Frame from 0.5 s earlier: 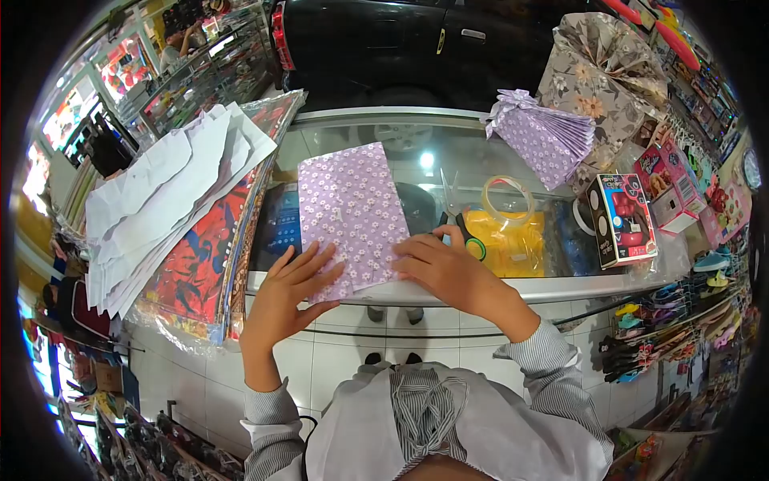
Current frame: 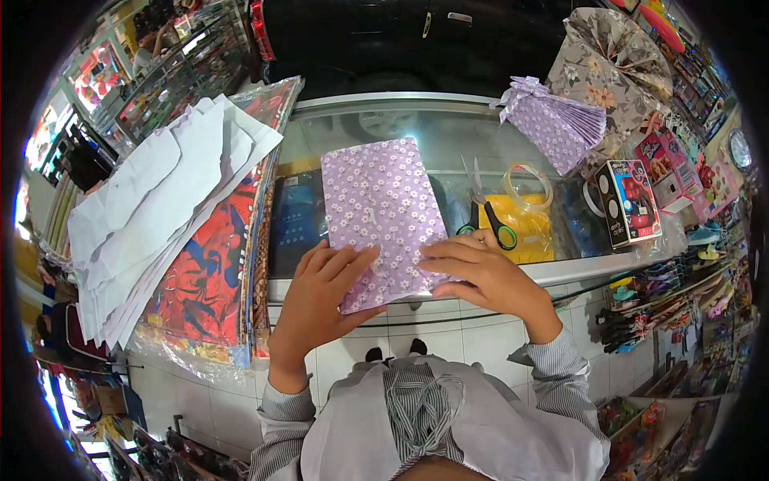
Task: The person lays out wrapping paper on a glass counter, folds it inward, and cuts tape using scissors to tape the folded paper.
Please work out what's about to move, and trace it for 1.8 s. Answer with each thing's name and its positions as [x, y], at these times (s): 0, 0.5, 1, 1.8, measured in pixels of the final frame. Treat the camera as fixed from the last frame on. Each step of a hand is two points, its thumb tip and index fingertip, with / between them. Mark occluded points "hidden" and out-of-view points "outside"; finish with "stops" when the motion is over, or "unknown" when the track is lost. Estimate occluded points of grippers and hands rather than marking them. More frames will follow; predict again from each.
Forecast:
purple floral wrapping paper: [383, 221] [387, 220] [393, 226] [407, 223]
left hand: [375, 306]/[379, 264] [372, 284]/[374, 257] [361, 298]/[368, 277] [379, 307]/[383, 280]
right hand: [437, 300]/[426, 264] [441, 281]/[433, 251] [445, 275]/[447, 260] [488, 257]/[504, 227]

